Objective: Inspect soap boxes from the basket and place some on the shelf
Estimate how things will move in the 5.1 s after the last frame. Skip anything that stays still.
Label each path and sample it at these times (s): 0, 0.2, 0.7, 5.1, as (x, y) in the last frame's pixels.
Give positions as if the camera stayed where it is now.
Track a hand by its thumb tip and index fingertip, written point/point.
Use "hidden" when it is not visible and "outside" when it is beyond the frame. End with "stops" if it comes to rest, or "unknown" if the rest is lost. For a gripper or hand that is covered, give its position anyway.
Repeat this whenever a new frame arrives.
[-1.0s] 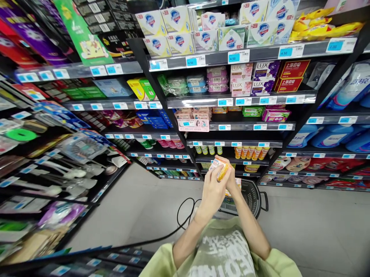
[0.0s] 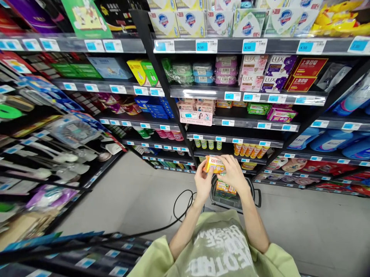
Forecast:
yellow-orange soap box: (216, 165) (214, 165) (234, 112) hidden
left hand: (212, 167)/(207, 160) (213, 168)/(209, 160) (215, 180)/(220, 176) (213, 196)/(217, 186)
right hand: (219, 172)/(215, 157) (217, 171)/(214, 158) (237, 119)/(238, 108) unknown

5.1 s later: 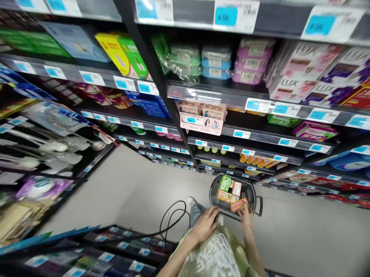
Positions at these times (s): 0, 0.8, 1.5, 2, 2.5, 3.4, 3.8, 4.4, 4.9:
yellow-orange soap box: hidden (240, 230) (230, 219) (238, 224) (234, 232) (238, 243) (236, 243) (239, 236) (234, 236)
left hand: (217, 223)/(222, 210) (239, 244)/(235, 223) (234, 231)/(230, 208) (232, 231)/(229, 206) (230, 254)/(223, 212) (225, 272)/(227, 223) (225, 269)/(223, 224) (233, 256)/(229, 221) (238, 255)/(233, 223)

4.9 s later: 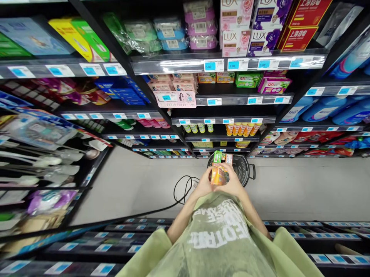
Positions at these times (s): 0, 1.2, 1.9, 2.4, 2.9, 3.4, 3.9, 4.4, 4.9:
yellow-orange soap box: (217, 175) (213, 178) (214, 176) (215, 176) (215, 175) (215, 174) (213, 169) (205, 147) (210, 82)
left hand: (222, 187)/(217, 170) (207, 192)/(205, 170) (207, 178)/(208, 173) (208, 176)/(208, 173) (209, 176)/(208, 173) (212, 174)/(209, 167) (214, 174)/(212, 162) (201, 171)/(197, 160) (194, 173)/(198, 169)
right hand: (213, 189)/(218, 164) (218, 190)/(223, 167) (221, 179)/(226, 167) (221, 178)/(227, 167) (223, 178)/(228, 167) (222, 180)/(225, 165) (213, 176)/(219, 159) (201, 153)/(213, 134) (204, 84)/(221, 73)

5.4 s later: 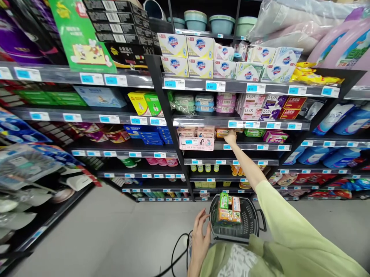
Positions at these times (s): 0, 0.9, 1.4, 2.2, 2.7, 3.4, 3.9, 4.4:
yellow-orange soap box: (235, 216) (235, 216) (235, 216) (235, 216) (233, 213) (228, 217) (232, 213) (219, 216)
left hand: (208, 222)/(211, 217) (209, 223)/(211, 218) (221, 229)/(224, 225) (207, 237)/(212, 231) (205, 235)/(211, 229) (224, 219)/(218, 211) (229, 222)/(225, 202) (204, 228)/(209, 205)

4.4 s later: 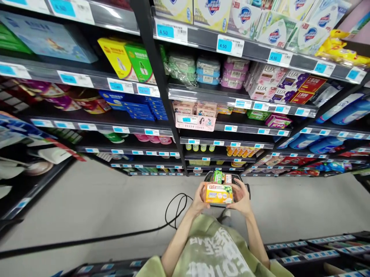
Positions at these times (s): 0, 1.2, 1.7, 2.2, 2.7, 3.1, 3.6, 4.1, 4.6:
yellow-orange soap box: (219, 194) (209, 203) (211, 202) (226, 207) (230, 204) (230, 204) (229, 204) (218, 204) (218, 204)
left hand: (208, 207)/(210, 185) (193, 222)/(200, 191) (201, 228)/(201, 193) (229, 220)/(227, 195) (219, 214)/(219, 194) (219, 215)/(217, 196) (220, 214)/(220, 197) (220, 215)/(216, 197) (214, 220)/(208, 193)
right hand: (226, 209)/(233, 179) (217, 222)/(222, 190) (219, 215)/(224, 191) (230, 203)/(221, 200) (240, 199)/(222, 195) (241, 200)/(221, 196) (241, 200)/(220, 195) (216, 214)/(223, 189) (226, 216)/(229, 195)

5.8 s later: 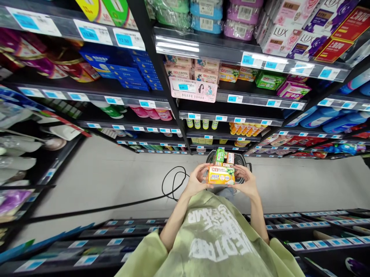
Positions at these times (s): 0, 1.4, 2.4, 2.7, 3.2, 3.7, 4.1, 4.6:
yellow-orange soap box: (221, 175) (223, 179) (210, 180) (211, 179) (218, 183) (226, 182) (219, 175) (220, 178)
left hand: (213, 188)/(208, 165) (220, 187)/(221, 179) (216, 193)/(214, 174) (217, 192)/(217, 176) (213, 186)/(220, 172) (217, 190)/(216, 169) (215, 183)/(219, 173) (215, 186)/(225, 179)
right hand: (227, 186)/(234, 166) (227, 167)/(228, 165) (221, 191)/(222, 170) (222, 192)/(222, 169) (218, 189)/(217, 174) (232, 195)/(237, 176) (222, 185)/(228, 162) (217, 186)/(222, 164)

